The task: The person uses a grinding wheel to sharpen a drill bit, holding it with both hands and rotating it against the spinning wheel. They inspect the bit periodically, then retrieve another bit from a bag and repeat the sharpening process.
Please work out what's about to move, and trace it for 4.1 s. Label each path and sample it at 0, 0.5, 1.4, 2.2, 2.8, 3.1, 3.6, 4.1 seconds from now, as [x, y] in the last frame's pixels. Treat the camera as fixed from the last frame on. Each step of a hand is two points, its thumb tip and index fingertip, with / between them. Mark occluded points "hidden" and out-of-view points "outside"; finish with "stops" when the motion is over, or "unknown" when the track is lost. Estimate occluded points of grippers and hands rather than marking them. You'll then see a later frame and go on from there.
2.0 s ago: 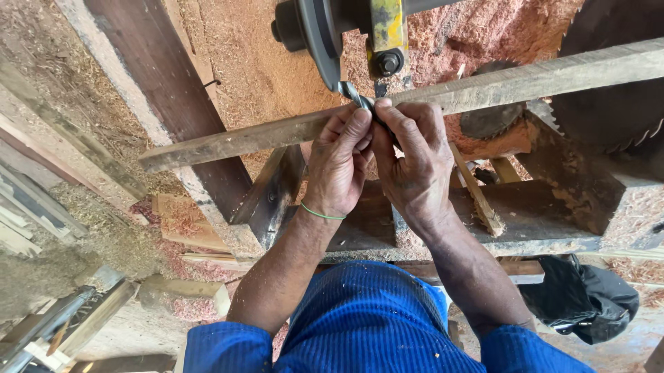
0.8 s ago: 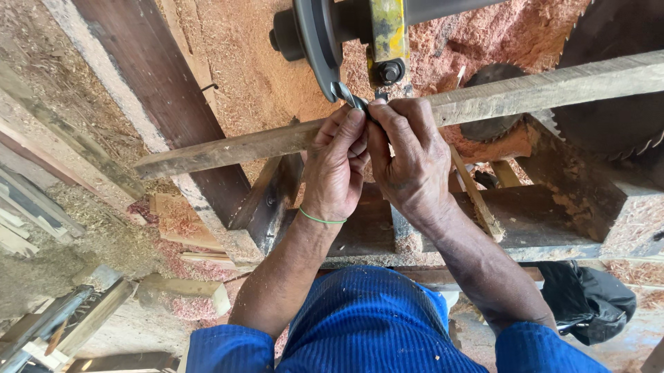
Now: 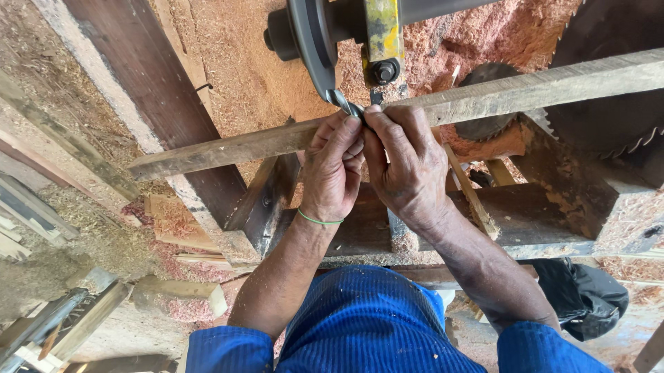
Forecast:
dark steel twist drill bit: [355, 110] [353, 103] [355, 108] [395, 291] outside outside outside outside
left hand: [348, 122]/[355, 118] [346, 118]/[354, 110] [349, 121]/[355, 118] [381, 320]/[372, 303] outside outside outside outside
right hand: [366, 128]/[370, 110] [365, 119]/[368, 102] [366, 125]/[368, 106] [385, 295]/[388, 276] outside outside outside outside

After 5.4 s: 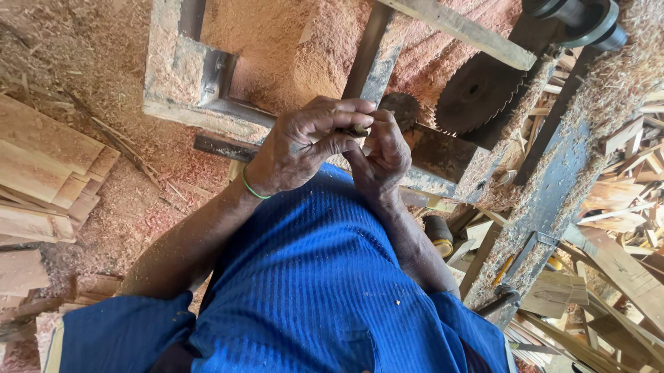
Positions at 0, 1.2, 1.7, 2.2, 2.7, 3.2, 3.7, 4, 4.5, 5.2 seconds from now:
dark steel twist drill bit: [356, 131] [352, 131] [355, 131] [377, 130] [392, 125] [391, 128] [391, 123] [403, 104] [413, 18] outside
left hand: [355, 146]/[367, 124] [362, 118]/[372, 109] [364, 118]/[371, 109] [385, 123]/[390, 107] [393, 111]/[422, 108] [393, 109]/[423, 117] [397, 113]/[411, 100] [414, 91]/[417, 82] [400, 12]/[408, 20] outside
right hand: [343, 140]/[361, 122] [348, 138]/[359, 130] [350, 139]/[361, 131] [373, 142]/[386, 131] [378, 143]/[389, 124] [378, 139]/[394, 127] [386, 132]/[394, 117] [404, 107]/[401, 97] [415, 24]/[431, 9] outside

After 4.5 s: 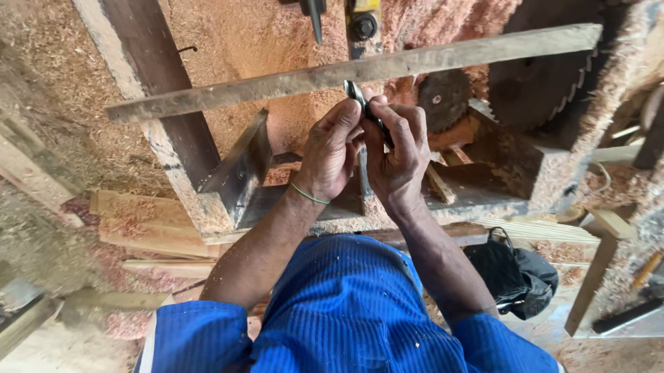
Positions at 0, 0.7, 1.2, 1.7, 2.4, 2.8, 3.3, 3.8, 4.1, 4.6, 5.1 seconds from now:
dark steel twist drill bit: [367, 109] [336, 57] [332, 56] [330, 56] [329, 49] [329, 55] [330, 60] [328, 48] [331, 58] [354, 231] [343, 316]
left hand: [351, 107]/[369, 97] [327, 68]/[337, 58] [326, 73]/[335, 61] [326, 74]/[334, 65] [324, 71]/[332, 62] [324, 78]/[330, 65] [328, 78]/[334, 66] [323, 70]/[332, 61] [326, 71]/[334, 63] [355, 257]/[341, 239] [350, 355]/[336, 343]
right hand: [369, 119]/[376, 105] [342, 70]/[350, 51] [342, 67]/[347, 49] [340, 67]/[344, 50] [340, 60]/[343, 42] [340, 66]/[343, 49] [341, 71]/[343, 53] [340, 60]/[343, 42] [343, 77]/[347, 59] [357, 249]/[362, 228] [355, 306]/[350, 284]

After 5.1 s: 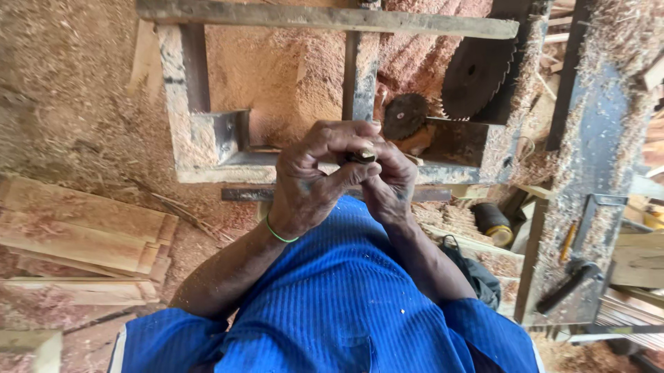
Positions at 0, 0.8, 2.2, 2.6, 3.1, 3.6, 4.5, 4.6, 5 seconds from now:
dark steel twist drill bit: [362, 156] [348, 167] [384, 324] [390, 351] [444, 337] [439, 328] [437, 331] [440, 333] [434, 326]
left hand: [374, 169]/[366, 148] [359, 170]/[351, 150] [326, 205]/[341, 165] [320, 202]/[334, 161] [430, 330]/[451, 327] [438, 312]/[439, 310] [426, 297]/[424, 297] [423, 295]/[421, 294] [431, 304]/[431, 297]
right hand: [365, 171]/[362, 150] [353, 179]/[350, 158] [383, 321]/[379, 319] [390, 349]/[387, 350] [445, 324]/[438, 327] [436, 325]/[434, 326] [435, 330]/[431, 330] [436, 331]/[432, 332] [432, 324]/[430, 327]

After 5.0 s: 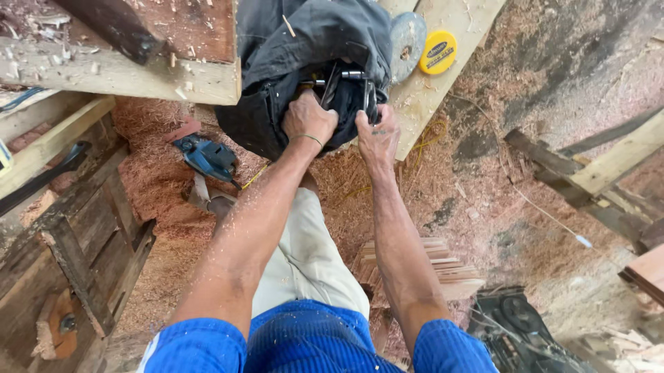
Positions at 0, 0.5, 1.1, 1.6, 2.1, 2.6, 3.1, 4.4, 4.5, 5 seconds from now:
dark steel twist drill bit: [329, 89] [296, 121] [180, 200] outside outside outside outside outside outside outside
left hand: [325, 109]/[315, 103] [311, 112]/[305, 101] [207, 201]/[203, 200] outside outside outside outside outside outside outside
right hand: [363, 111]/[372, 113] [362, 110]/[368, 116] [309, 107]/[316, 85] outside/[7, 359] outside outside outside outside outside outside

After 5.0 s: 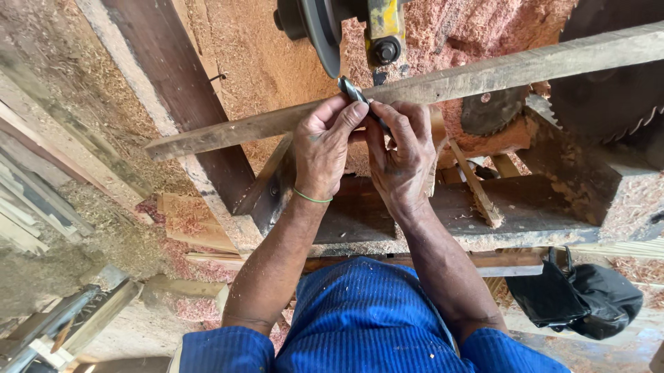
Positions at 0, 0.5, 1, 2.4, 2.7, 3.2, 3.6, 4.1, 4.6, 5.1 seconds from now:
dark steel twist drill bit: [365, 105] [358, 100] [360, 100] [362, 98] [362, 98] [362, 97] [362, 95] [362, 95] [361, 96] [372, 129]
left hand: [360, 107]/[362, 97] [355, 102]/[359, 93] [356, 103]/[359, 94] [359, 104]/[361, 94] [359, 103]/[362, 96] [360, 102]/[363, 94] [360, 100]/[361, 92] [360, 100]/[362, 91] [358, 101]/[360, 93] [368, 131]/[365, 121]
right hand: [370, 121]/[377, 104] [365, 117]/[369, 100] [367, 119]/[372, 101] [368, 116]/[372, 100] [367, 116]/[372, 99] [368, 114]/[372, 98] [368, 112]/[371, 96] [368, 112]/[370, 96] [366, 113]/[369, 97] [376, 140]/[382, 123]

